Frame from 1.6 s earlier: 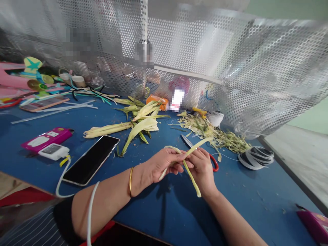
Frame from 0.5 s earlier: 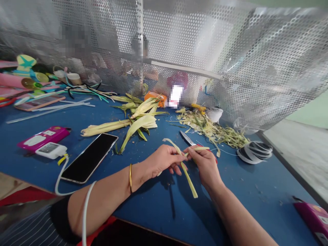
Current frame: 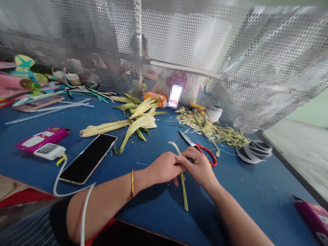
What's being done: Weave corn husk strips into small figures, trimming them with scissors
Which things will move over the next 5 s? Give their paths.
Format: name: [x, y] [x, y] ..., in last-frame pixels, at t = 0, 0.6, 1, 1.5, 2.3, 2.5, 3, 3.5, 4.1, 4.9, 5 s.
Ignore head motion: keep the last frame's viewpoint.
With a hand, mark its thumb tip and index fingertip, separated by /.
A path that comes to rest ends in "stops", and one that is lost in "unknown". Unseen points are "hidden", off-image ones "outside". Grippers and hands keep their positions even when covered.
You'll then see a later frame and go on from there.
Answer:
woven corn husk strips: [181, 161] [180, 154] [177, 151] [178, 151] [178, 151] [179, 152] [181, 154] [175, 145] [183, 153] [180, 148] [178, 145]
left hand: [187, 167]/[185, 177] [187, 148]/[182, 162] [184, 144]/[182, 155] unknown
right hand: [178, 155]/[179, 161] [185, 160]/[181, 160] [181, 162]/[177, 159] [183, 158]/[177, 159] [174, 166]/[167, 162] [173, 165]/[169, 167] [186, 150]/[189, 157] [183, 155]/[181, 150] [189, 149]/[190, 156] [190, 146]/[187, 152] [196, 144]/[188, 146]

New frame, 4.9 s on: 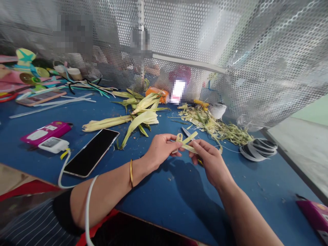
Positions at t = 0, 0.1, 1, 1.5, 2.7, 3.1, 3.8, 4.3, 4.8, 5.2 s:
woven corn husk strips: [182, 143] [181, 141] [185, 147] [185, 150] [188, 161] [191, 167] [191, 166] [186, 154] [184, 152] [181, 145]
left hand: [184, 143]/[184, 142] [183, 140]/[182, 141] [185, 149]/[185, 148] [184, 151]/[185, 149] [185, 162]/[189, 165] [188, 169]/[190, 174] [196, 171]/[188, 174] [191, 159]/[188, 164] [188, 153]/[185, 159] [190, 149]/[182, 154]
right hand: [192, 142]/[189, 148] [199, 140]/[190, 142] [189, 146]/[189, 154] [189, 149]/[190, 153] [188, 149]/[190, 153] [191, 146]/[194, 152] [190, 144]/[189, 150] [193, 141]/[193, 145] [197, 142]/[195, 143] [176, 160]/[172, 161]

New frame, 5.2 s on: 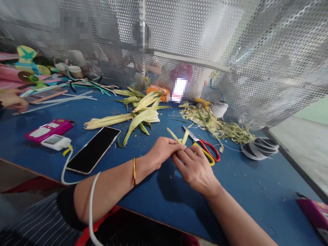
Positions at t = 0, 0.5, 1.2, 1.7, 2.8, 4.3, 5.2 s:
woven corn husk strips: [182, 143] [181, 144] [180, 144] [179, 143] [180, 143] [189, 155] [188, 162]
left hand: [191, 148]/[184, 152] [192, 149]/[185, 150] [189, 146]/[183, 144] [187, 144]/[182, 144] [190, 144]/[183, 150] [195, 156]/[190, 161] [193, 169]/[184, 175]
right hand: [177, 158]/[174, 158] [179, 159]/[177, 162] [176, 167]/[170, 172] [168, 175]/[165, 157] [187, 149]/[186, 156] [194, 140]/[197, 149] [188, 149]/[189, 155]

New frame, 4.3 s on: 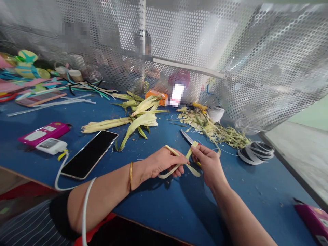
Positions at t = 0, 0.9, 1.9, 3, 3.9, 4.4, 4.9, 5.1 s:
woven corn husk strips: [186, 160] [185, 166] [179, 145] [181, 147] [184, 160] [184, 163] [187, 153] [180, 140]
left hand: [192, 160]/[187, 166] [191, 173]/[181, 180] [186, 149]/[184, 151] [186, 147]/[182, 153] [190, 162]/[186, 169] [191, 168]/[184, 175] [192, 153]/[191, 162] [187, 146]/[189, 142]
right hand: [192, 145]/[194, 153] [186, 153]/[186, 159] [179, 157]/[179, 168] [182, 158]/[185, 172] [189, 148]/[187, 155] [182, 155]/[182, 159] [199, 147]/[196, 147] [188, 153]/[188, 158]

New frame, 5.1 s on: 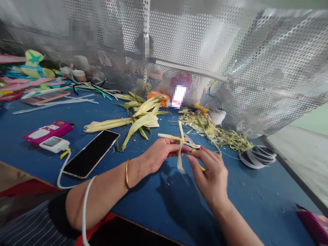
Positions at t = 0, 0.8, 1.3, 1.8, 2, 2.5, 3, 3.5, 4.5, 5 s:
woven corn husk strips: [182, 141] [179, 142] [182, 149] [183, 145] [184, 147] [179, 148] [180, 145] [190, 149] [183, 158] [184, 172]
left hand: [188, 147]/[190, 143] [183, 146]/[186, 143] [189, 149]/[186, 153] [182, 143]/[186, 143] [182, 144]/[186, 147] [181, 146]/[184, 148] [180, 135]/[188, 147] [177, 131]/[188, 147] [188, 154]/[188, 157] [195, 167]/[185, 177]
right hand: [190, 155]/[190, 160] [191, 155]/[189, 155] [189, 155]/[190, 166] [204, 144]/[197, 144] [184, 153]/[180, 153] [185, 155]/[183, 163] [193, 149]/[191, 149] [199, 149]/[197, 151] [192, 151]/[190, 155] [191, 151]/[189, 153]

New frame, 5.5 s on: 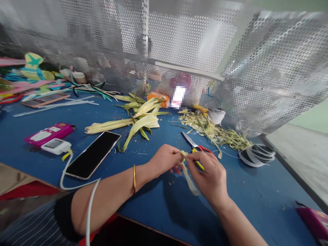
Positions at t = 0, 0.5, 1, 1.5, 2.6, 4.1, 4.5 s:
woven corn husk strips: [184, 159] [184, 155] [183, 151] [185, 154] [187, 156] [185, 155] [183, 155]
left hand: [186, 156]/[185, 165] [190, 154]/[191, 156] [187, 155]/[190, 150] [189, 156]/[191, 152] [188, 158]/[191, 161] [184, 157]/[180, 153] [184, 156]/[179, 152]
right hand: [190, 157]/[188, 161] [189, 159]/[185, 163] [178, 165]/[172, 165] [188, 151]/[189, 159] [190, 153]/[190, 159] [188, 152]/[188, 156] [187, 156]/[186, 160]

